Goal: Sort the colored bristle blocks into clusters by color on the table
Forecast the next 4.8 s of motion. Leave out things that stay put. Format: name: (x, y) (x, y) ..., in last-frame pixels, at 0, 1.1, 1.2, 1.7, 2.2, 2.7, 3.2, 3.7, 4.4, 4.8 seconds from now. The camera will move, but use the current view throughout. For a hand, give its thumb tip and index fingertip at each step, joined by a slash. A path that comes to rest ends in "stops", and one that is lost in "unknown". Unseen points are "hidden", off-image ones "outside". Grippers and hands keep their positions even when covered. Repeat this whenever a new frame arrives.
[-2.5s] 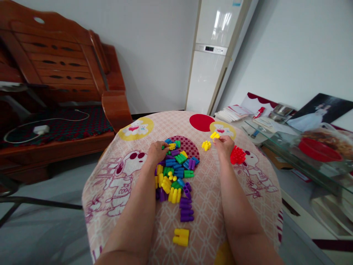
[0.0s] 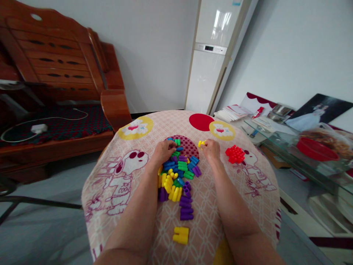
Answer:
yellow bristle block: (173, 174) (205, 140) (209, 140) (212, 149) (218, 147) (214, 145) (213, 146) (213, 146) (213, 147) hidden
yellow bristle block: (168, 184) (168, 184) (168, 184) (168, 184) (168, 184) (168, 184) (168, 184) (168, 184) (165, 179) (209, 144)
left hand: (175, 149)/(178, 147) (164, 143)/(165, 142) stops
right hand: (202, 145)/(203, 147) (205, 143)/(206, 147) (209, 142)/(209, 146) (218, 146)/(217, 146) (219, 147)/(220, 149) (214, 149)/(216, 146) (216, 146)/(215, 140) (194, 159)/(193, 161) (166, 183)/(170, 184) (210, 144)/(211, 147)

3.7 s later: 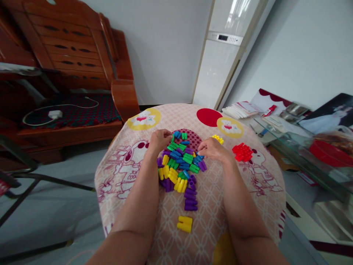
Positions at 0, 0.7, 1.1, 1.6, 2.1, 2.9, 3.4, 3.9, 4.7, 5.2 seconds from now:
yellow bristle block: (173, 175) (171, 171) (216, 139) (220, 144) (218, 146) (218, 144) (217, 144) (217, 144) hidden hidden
right hand: (200, 154)/(199, 155) (172, 174)/(175, 175) (217, 140)/(217, 143) (222, 144)/(221, 145) (220, 145)/(221, 147) (212, 150)/(215, 153) (225, 145)/(223, 146) unknown

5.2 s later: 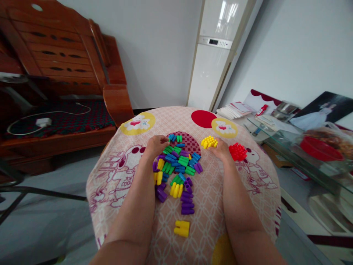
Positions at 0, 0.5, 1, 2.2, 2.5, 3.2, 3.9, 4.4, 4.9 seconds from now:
yellow bristle block: (158, 178) (158, 178) (156, 179) (216, 147) (217, 148) (214, 147) (214, 147) hidden hidden
yellow bristle block: (176, 190) (176, 190) (176, 190) (176, 190) (176, 190) (176, 190) (172, 190) (213, 149) (213, 148)
left hand: (168, 144)/(169, 142) (163, 138)/(165, 136) (156, 132)/(158, 129) (159, 133)/(159, 131) stops
right hand: (209, 148)/(214, 140) (211, 142)/(213, 137) (157, 184)/(155, 183) (218, 152)/(217, 150) (217, 152)/(217, 151) (214, 146)/(214, 144) (173, 188)/(173, 186) (215, 149)/(216, 149) (215, 151)/(219, 155)

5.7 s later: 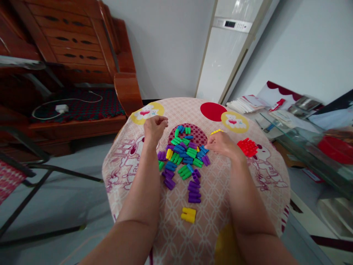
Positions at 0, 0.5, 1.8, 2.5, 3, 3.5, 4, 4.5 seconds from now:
yellow bristle block: (198, 149) (198, 149) (199, 149) (212, 144) (210, 142) (210, 140) stops
left hand: (166, 122)/(167, 121) (148, 110)/(149, 109) (154, 112)/(154, 111) stops
right hand: (206, 147)/(209, 149) (168, 159)/(167, 161) (200, 144)/(201, 145) (218, 136)/(217, 133) (211, 137)/(211, 136) (208, 144)/(212, 142) (215, 141)/(215, 140) (220, 140)/(219, 139)

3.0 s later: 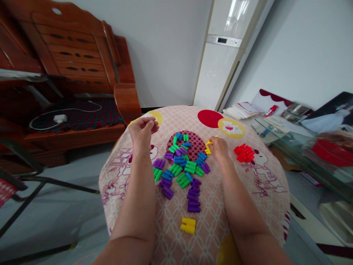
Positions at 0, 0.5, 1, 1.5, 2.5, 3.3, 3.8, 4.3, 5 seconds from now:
yellow bristle block: (188, 225) (188, 225) (188, 225) (188, 225) (190, 227) (212, 149) (214, 149) (214, 149) hidden
blue bristle block: (202, 157) (202, 157) (202, 157) (202, 157) (202, 157) (202, 157) (201, 155) (200, 159) (230, 157)
left hand: (153, 122)/(154, 121) (153, 121)/(153, 120) (153, 121)/(154, 120) (153, 122)/(154, 120) (150, 122)/(151, 120) (152, 123)/(153, 121) (155, 123)/(156, 121) (155, 123)/(156, 121) (161, 122)/(160, 121)
right hand: (209, 144)/(209, 142) (206, 151)/(210, 148) (213, 147)/(213, 146) (218, 146)/(217, 145) (189, 230)/(192, 229) (211, 147)/(212, 149) (200, 158)/(200, 156) (199, 162)/(197, 155) (232, 158)/(233, 154)

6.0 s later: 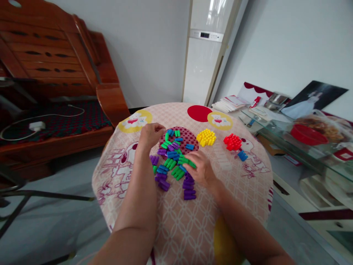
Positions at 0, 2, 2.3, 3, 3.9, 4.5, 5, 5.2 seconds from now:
blue bristle block: (170, 132) (170, 132) (170, 132) (171, 132) (173, 134) (182, 132) (212, 150) (257, 152)
left hand: (164, 131)/(166, 131) (163, 131)/(164, 131) (162, 131)/(163, 131) (173, 137)/(176, 135) (174, 139)/(174, 130) (184, 137)/(183, 131) (209, 148)/(206, 149) (200, 141)/(200, 141)
right hand: (185, 165)/(182, 160) (240, 155)/(240, 159) unknown

